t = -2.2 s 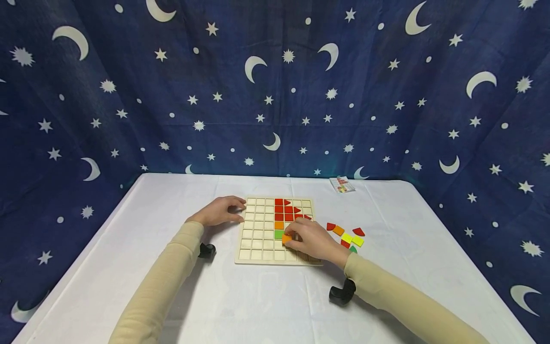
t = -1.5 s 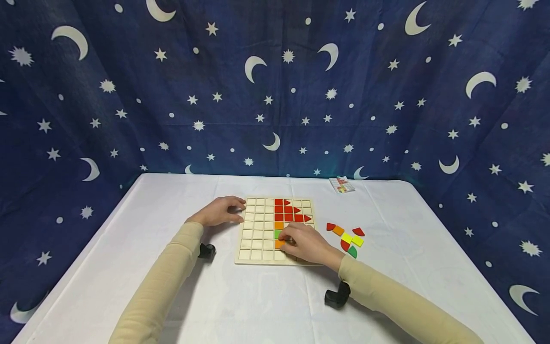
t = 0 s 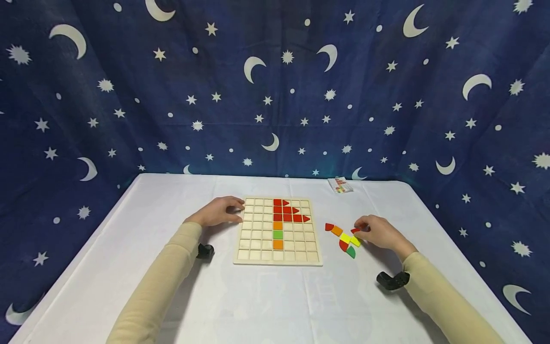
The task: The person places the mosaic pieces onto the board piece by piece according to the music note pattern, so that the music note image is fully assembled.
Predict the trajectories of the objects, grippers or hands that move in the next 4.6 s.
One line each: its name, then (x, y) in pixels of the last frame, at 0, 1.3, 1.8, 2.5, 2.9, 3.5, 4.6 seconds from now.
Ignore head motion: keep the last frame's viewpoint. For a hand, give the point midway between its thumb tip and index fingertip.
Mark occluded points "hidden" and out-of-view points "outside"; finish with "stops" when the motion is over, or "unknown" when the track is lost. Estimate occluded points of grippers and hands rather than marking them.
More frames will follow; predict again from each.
red quarter-circle tile: (356, 230) (347, 226) (346, 224) (344, 225) (343, 222) (280, 251) (278, 252)
right hand: (357, 233) (351, 228) (348, 227) (348, 229) (343, 227) (282, 258) (279, 256)

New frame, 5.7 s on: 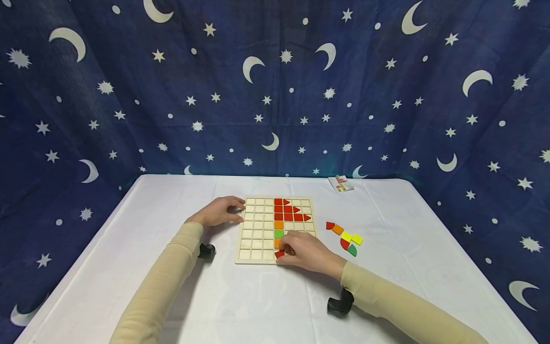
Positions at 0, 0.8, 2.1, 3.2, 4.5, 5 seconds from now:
red quarter-circle tile: (330, 226) (330, 226) (331, 226) (318, 219) (267, 233) (268, 234)
right hand: (281, 259) (281, 257) (339, 231) (319, 222) (268, 237) (305, 223)

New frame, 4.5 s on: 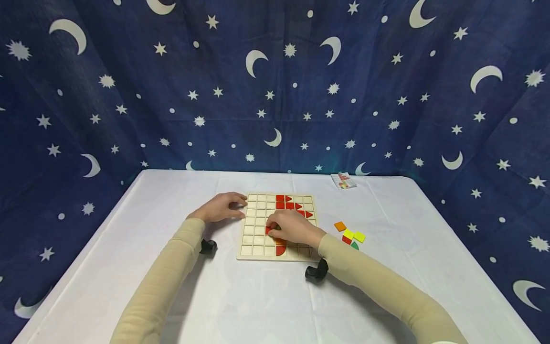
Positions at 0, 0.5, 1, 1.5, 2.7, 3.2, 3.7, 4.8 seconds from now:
red quarter-circle tile: (346, 240) (346, 240) (348, 242) (336, 236) (329, 233) (318, 222) (278, 220) (259, 231)
right hand: (270, 234) (307, 220) (349, 244) (343, 239) (333, 235) (320, 225) (280, 223) (261, 232)

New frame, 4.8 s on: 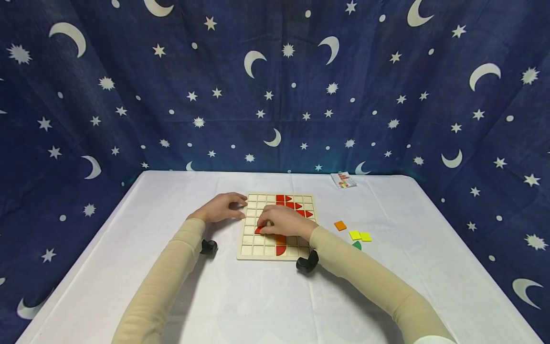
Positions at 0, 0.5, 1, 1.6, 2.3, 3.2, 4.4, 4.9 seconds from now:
orange square tile: (340, 226) (340, 226) (340, 226) (340, 226) (339, 225) (334, 223) (263, 238) (259, 239)
right hand: (261, 232) (261, 233) (264, 228) (273, 228) (339, 222) (335, 224) (263, 241) (260, 241)

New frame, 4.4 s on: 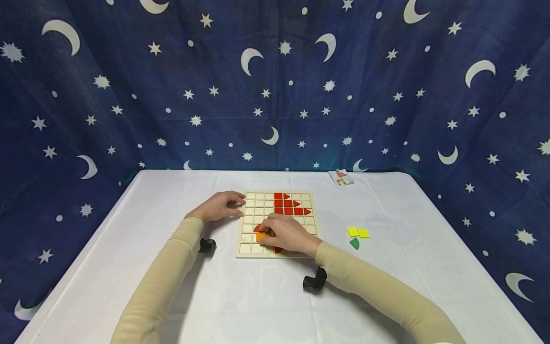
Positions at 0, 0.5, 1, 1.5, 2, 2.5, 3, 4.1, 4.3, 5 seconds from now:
yellow square tile: (352, 231) (352, 231) (352, 231) (352, 231) (352, 231) (351, 228) (350, 228) (312, 221) (293, 231) (268, 238)
right hand: (261, 239) (258, 239) (259, 239) (290, 227) (348, 227) (354, 231) (353, 231) (315, 225) (295, 233) (271, 240)

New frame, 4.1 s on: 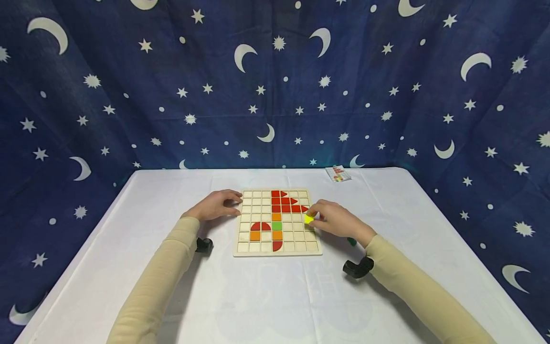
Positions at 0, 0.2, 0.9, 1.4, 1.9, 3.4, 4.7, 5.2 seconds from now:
yellow square tile: (308, 219) (290, 229) (265, 236) stops
green quarter-circle tile: (352, 242) (352, 242) (352, 242) (352, 242) hidden (340, 236) (338, 234) (334, 234)
right hand: (312, 222) (292, 231) (268, 238) (268, 237) (307, 230) (346, 238) (342, 237) (335, 237)

